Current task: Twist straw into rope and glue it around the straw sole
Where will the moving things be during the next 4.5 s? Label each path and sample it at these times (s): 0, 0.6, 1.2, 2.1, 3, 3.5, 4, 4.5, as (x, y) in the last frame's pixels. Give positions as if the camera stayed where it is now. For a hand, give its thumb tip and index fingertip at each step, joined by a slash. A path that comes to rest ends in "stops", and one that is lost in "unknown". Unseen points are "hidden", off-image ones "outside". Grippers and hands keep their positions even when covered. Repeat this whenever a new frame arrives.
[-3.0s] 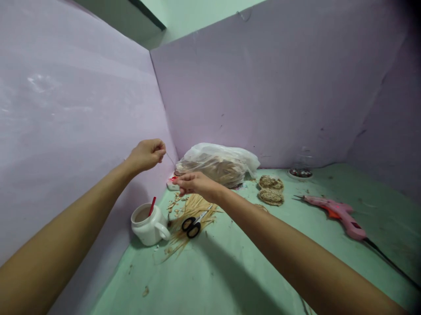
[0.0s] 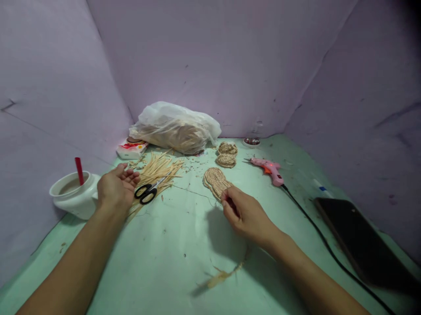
thin dark thread: (115, 166) (121, 172) (115, 186) (118, 171) (108, 175) (95, 176) (102, 175) (105, 168)
twisted straw rope: (234, 270) (234, 270) (234, 270) (234, 270) (234, 270) (189, 253) (204, 215) (208, 207)
left hand: (132, 168)/(131, 169) (206, 279)/(200, 285) unknown
right hand: (225, 205)/(224, 207) (226, 198)/(225, 200) (221, 206)/(219, 207) (228, 201)/(226, 202) (221, 207)/(219, 207) (187, 264)/(185, 252) (199, 220)/(199, 225) (205, 209)/(204, 208)

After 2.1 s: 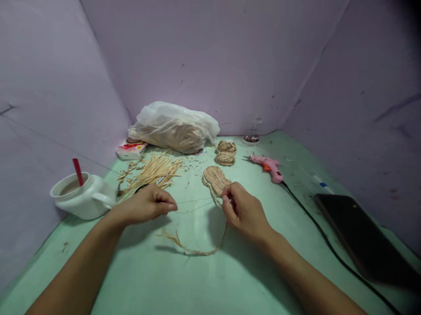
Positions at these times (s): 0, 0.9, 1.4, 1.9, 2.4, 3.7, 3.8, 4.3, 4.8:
thin dark thread: (115, 171) (104, 175) (92, 177) (99, 175) (101, 169) (95, 164) (98, 166) (94, 163) (96, 172)
twisted straw rope: (201, 253) (201, 253) (185, 251) (200, 214) (205, 206) (191, 209) (197, 199) (189, 224) (194, 198)
left hand: (177, 207)/(173, 216) (185, 199)/(181, 206) (167, 185)/(164, 190) (176, 191)/(174, 198) (192, 212)/(196, 219) (186, 207)/(187, 215) (188, 208)/(190, 216) (179, 217)/(181, 224) (187, 206)/(193, 213)
right hand: (225, 199)/(224, 200) (218, 205)/(216, 205) (185, 262)/(183, 251) (196, 218)/(197, 223) (201, 207)/(202, 206) (188, 210)/(194, 218) (192, 199)/(198, 207) (186, 230)/(185, 240) (190, 196)/(194, 203)

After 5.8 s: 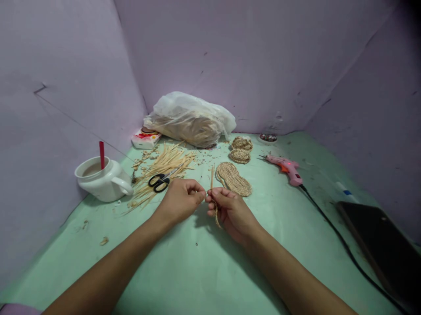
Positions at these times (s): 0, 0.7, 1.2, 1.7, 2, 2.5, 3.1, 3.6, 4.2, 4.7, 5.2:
thin dark thread: (124, 153) (125, 149) (126, 150) (123, 149) (124, 146) (122, 144) (126, 161) (127, 157) (131, 149) (129, 151) (125, 151)
twisted straw rope: (213, 198) (219, 207) (210, 204) (204, 210) (204, 212) (200, 218) (225, 190) (224, 194) (226, 193) (224, 194) (217, 197)
left hand: (205, 193)/(205, 198) (206, 194)/(204, 192) (207, 194)/(206, 199) (204, 188)/(201, 191) (206, 189)/(203, 192) (212, 201)/(210, 203) (209, 202)/(214, 192) (216, 197)/(221, 198) (220, 199)/(219, 206) (216, 189)/(213, 198) (213, 188)/(210, 196)
right hand: (209, 191)/(210, 194) (216, 188)/(217, 190) (209, 203)/(208, 209) (206, 214)/(204, 221) (206, 215)/(206, 225) (202, 215)/(202, 226) (223, 185)/(222, 190) (220, 189)/(220, 194) (222, 188)/(223, 195) (219, 190)/(221, 195) (215, 196)/(216, 195)

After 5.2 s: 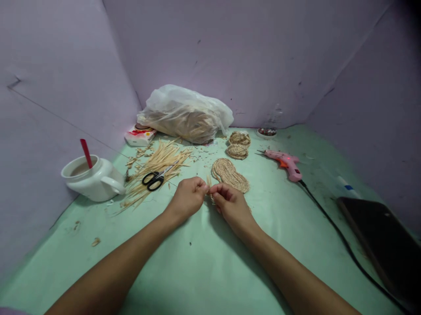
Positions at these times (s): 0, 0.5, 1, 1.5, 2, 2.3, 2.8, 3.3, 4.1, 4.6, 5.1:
thin dark thread: (112, 149) (110, 147) (110, 148) (110, 148) (109, 145) (109, 140) (107, 145) (108, 151) (107, 142) (106, 145) (107, 147)
twisted straw rope: (211, 195) (207, 194) (207, 196) (210, 198) (204, 202) (207, 202) (206, 199) (209, 204) (199, 204) (200, 202) (204, 199)
right hand: (210, 194)/(211, 193) (208, 196)/(204, 195) (208, 192)/(209, 196) (210, 189)/(212, 194) (203, 198)/(207, 199) (199, 205)/(204, 207) (200, 194)/(205, 196) (201, 200)/(207, 199) (203, 197)/(205, 196) (201, 194)/(203, 195) (206, 191)/(214, 194)

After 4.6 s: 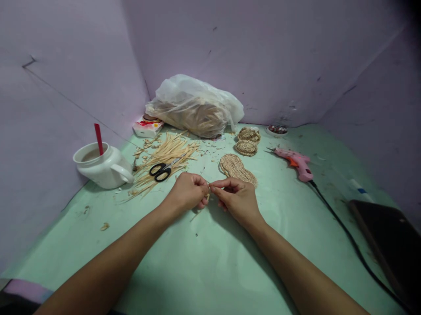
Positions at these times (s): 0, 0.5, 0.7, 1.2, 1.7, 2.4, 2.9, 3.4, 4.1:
left hand: (207, 192)/(208, 193) (204, 191)/(203, 192) (202, 194)/(200, 194) (198, 192)/(198, 197) (206, 197)/(206, 197) (207, 196)/(214, 198) (208, 191)/(209, 197) (203, 192)/(208, 179) (203, 194)/(205, 199)
right hand: (210, 187)/(212, 188) (215, 184)/(223, 187) (215, 183)/(222, 188) (210, 186)/(218, 187) (202, 200)/(208, 197) (205, 200)/(211, 200) (212, 190)/(214, 192) (213, 189)/(215, 191) (209, 194)/(221, 191)

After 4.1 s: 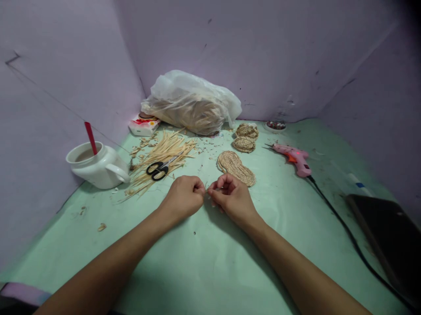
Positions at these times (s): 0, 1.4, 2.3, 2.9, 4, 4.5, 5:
thin dark thread: (109, 137) (107, 132) (108, 141) (108, 139) (140, 133) (130, 125) (127, 127)
twisted straw rope: (210, 196) (204, 194) (205, 191) (213, 193) (243, 170) (245, 167) (244, 164)
left hand: (201, 192)/(203, 197) (207, 189)/(205, 192) (195, 179)/(195, 184) (199, 172)/(197, 177) (155, 176)/(159, 178) (156, 170)/(161, 166) (159, 170)/(160, 161)
right hand: (207, 192)/(218, 189) (206, 193)/(205, 190) (209, 197)/(209, 198) (216, 182)/(210, 184) (242, 164)/(247, 161) (242, 162)/(242, 161) (240, 165)/(242, 161)

